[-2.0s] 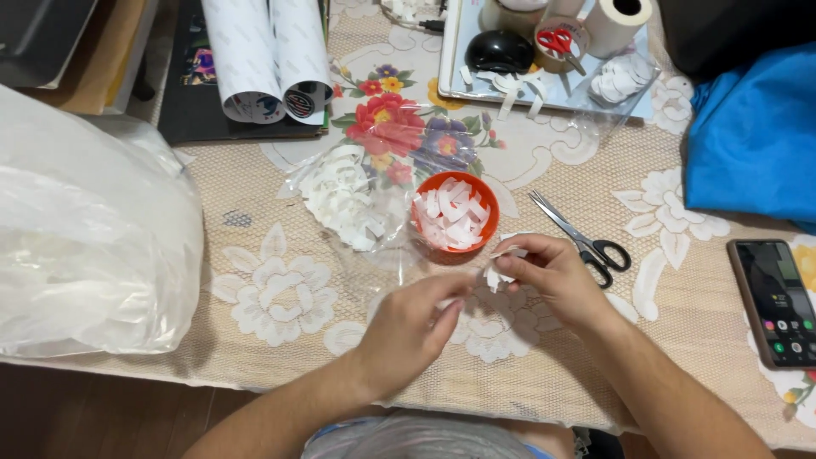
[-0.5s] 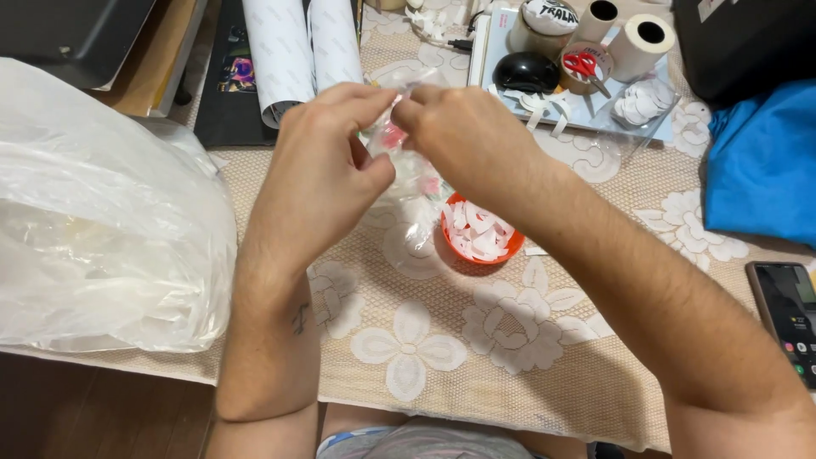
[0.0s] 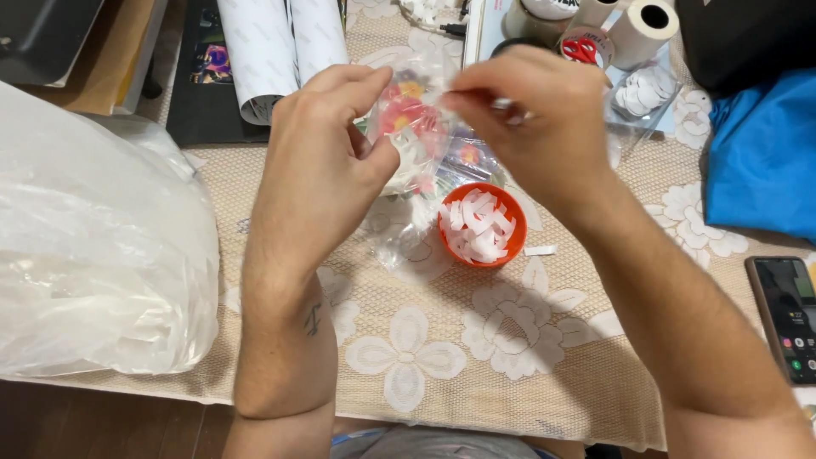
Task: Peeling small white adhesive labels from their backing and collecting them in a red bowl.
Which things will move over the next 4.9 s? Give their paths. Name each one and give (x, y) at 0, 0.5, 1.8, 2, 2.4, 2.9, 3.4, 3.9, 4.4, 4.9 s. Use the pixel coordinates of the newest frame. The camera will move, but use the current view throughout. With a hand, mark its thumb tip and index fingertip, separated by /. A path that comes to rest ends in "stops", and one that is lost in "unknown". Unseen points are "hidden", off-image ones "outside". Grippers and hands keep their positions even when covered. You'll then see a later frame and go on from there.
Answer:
clear plastic bag of white strips: (411, 159) (411, 156) (417, 162) stops
few white backing strips: hidden hidden (527, 224) (530, 198) hidden hidden hidden hidden hidden hidden
left hand: (384, 135)/(398, 71) (374, 137)/(405, 79) (372, 159)/(411, 92) (393, 175)/(430, 107) (393, 183)/(437, 150) (389, 175)/(435, 124) (395, 184)/(439, 139) (382, 170)/(424, 108) (380, 167)/(417, 97) (380, 171)/(421, 108)
right hand: (440, 92)/(454, 96) (478, 233)/(471, 226) (538, 220)/(539, 206) (539, 195)/(545, 177) (460, 148)/(432, 151) (469, 139)/(453, 149) (462, 151)/(485, 159) (480, 237)/(493, 248) (472, 234)/(482, 238) (503, 223)/(489, 224)

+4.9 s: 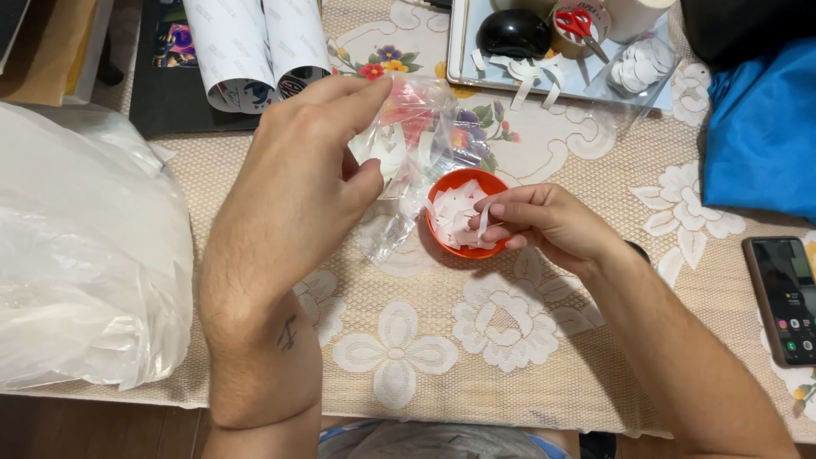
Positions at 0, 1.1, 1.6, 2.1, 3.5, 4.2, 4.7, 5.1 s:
clear plastic bag of white strips: (403, 156) (399, 155) (411, 163) (406, 166) (409, 167) (390, 139) (388, 173) (388, 173)
white label strip: hidden hidden hidden hidden (500, 263) (543, 234) (546, 224) (546, 224)
left hand: (356, 164)/(398, 93) (351, 164)/(396, 99) (373, 179)/(426, 99) (366, 183)/(423, 102) (358, 187)/(419, 112) (457, 228)/(437, 197) (428, 337)/(432, 352) (454, 323)/(455, 300)
right hand: (494, 212)/(479, 214) (464, 221)/(467, 222) (478, 159)/(488, 165) (437, 143)/(450, 140) (528, 270)/(528, 270) (567, 231)/(570, 244) (571, 232)/(571, 230) (467, 314)/(465, 311)

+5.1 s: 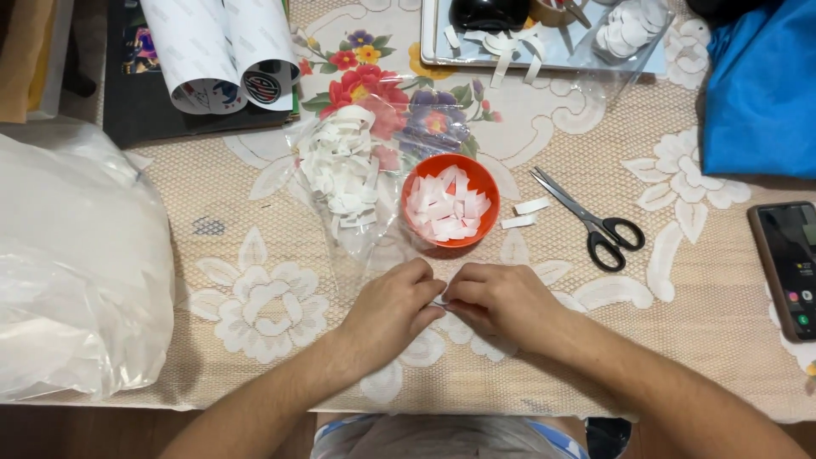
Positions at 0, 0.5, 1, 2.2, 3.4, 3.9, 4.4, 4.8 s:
bunch of white label strips: hidden hidden hidden (444, 289) (437, 269) (418, 271) (431, 282) (424, 276)
left hand: (440, 314)/(441, 291) (453, 299)/(453, 297) (419, 258)/(429, 260) (445, 294)/(454, 291) (447, 291)/(453, 265) (422, 265)/(434, 263) (433, 276)/(446, 275) (427, 270)/(436, 272)
right hand: (451, 304)/(449, 301) (462, 294)/(454, 295) (480, 218)/(471, 214) (454, 289)/(451, 280) (442, 277)/(442, 269) (448, 325)/(455, 298) (434, 346)/(440, 334) (424, 351)/(416, 345)

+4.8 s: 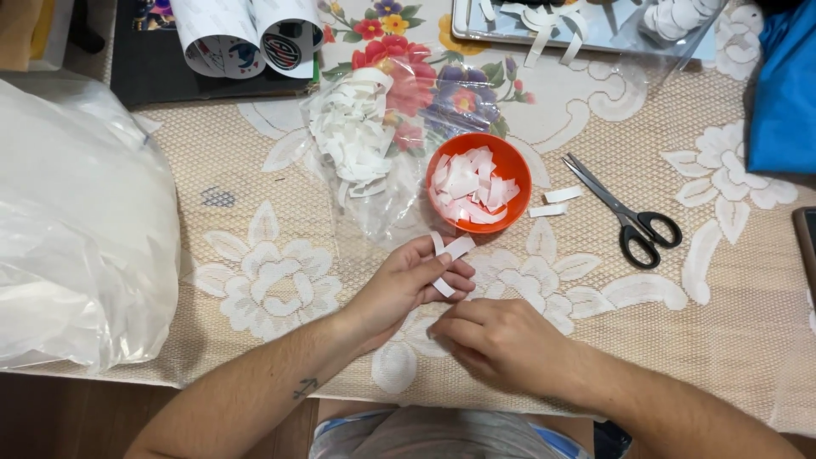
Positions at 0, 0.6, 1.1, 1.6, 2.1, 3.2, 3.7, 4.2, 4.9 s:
bunch of white label strips: (447, 261) (453, 286) (453, 283) (451, 281) (451, 276) (459, 290) (461, 291) (465, 298) (455, 281)
left hand: (451, 256)/(460, 258) (453, 255)/(475, 272) (458, 269)/(475, 274) (453, 253)/(476, 270) (443, 242)/(474, 262) (449, 255)/(486, 269) (465, 293)/(483, 265) (466, 306)/(493, 274) (451, 292)/(475, 266)
right hand: (445, 341)/(437, 334) (504, 202)/(497, 189) (476, 189)/(467, 179) (505, 253)/(495, 233) (463, 290)/(463, 270) (538, 289)/(546, 285) (492, 304)/(485, 302) (486, 306)/(486, 297) (571, 226)/(574, 209)

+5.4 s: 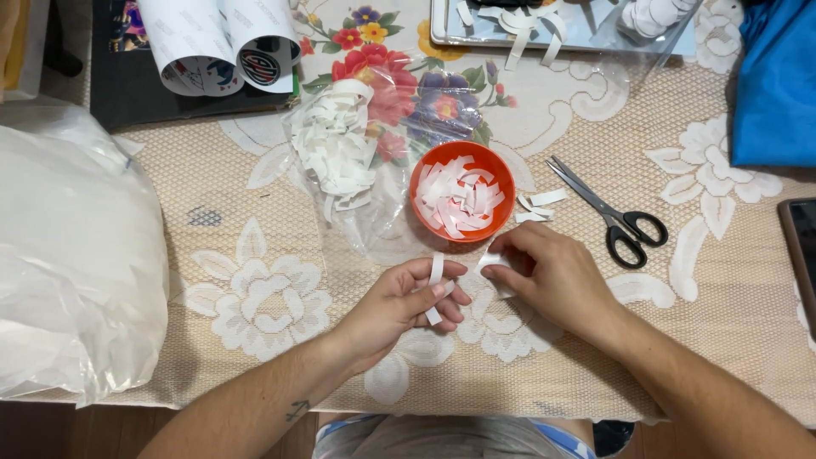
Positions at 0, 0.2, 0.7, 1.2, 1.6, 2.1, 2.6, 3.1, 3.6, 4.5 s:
pinch of white label strips: hidden hidden hidden hidden hidden hidden (489, 203) (482, 278) (474, 294) (467, 277)
left hand: (445, 287)/(464, 271) (439, 274)/(460, 270) (432, 277)/(452, 271) (435, 272)/(458, 273) (434, 268)/(463, 283) (447, 303)/(460, 281) (448, 294)/(464, 287) (452, 277)/(468, 280) (459, 282)/(464, 292) (455, 294)/(453, 283)
right hand: (491, 272)/(493, 253) (500, 274)/(494, 259) (486, 295)/(472, 273) (499, 289)/(478, 281) (461, 265)/(453, 247) (447, 213)/(442, 184) (491, 209)/(491, 203) (490, 285)/(485, 292) (476, 295)/(470, 307) (483, 284)/(483, 272)

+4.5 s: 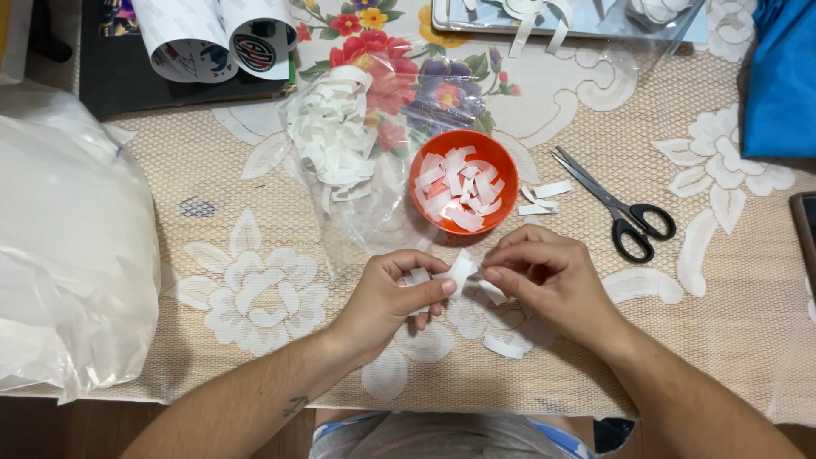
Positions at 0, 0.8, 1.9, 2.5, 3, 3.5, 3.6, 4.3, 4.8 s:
bunch of white label strips: (431, 280) (438, 283) (441, 288) (471, 305) (460, 317) stops
pinch of white label strips: hidden hidden hidden hidden hidden hidden hidden (474, 222) (469, 294)
left hand: (454, 286)/(451, 276) (452, 281)/(447, 275) (448, 277)/(457, 275) (463, 295)/(476, 282) (456, 305)/(464, 305) (453, 297)/(465, 278) (445, 277)/(450, 250) (437, 263)/(441, 254) (462, 296)/(465, 292)
right hand: (483, 276)/(483, 264) (568, 204)/(562, 220) (493, 300)/(498, 273) (500, 367)/(514, 355) (542, 313)/(522, 332) (483, 215)/(468, 190) (468, 211)/(453, 174) (472, 218)/(466, 196) (475, 292)/(475, 287)

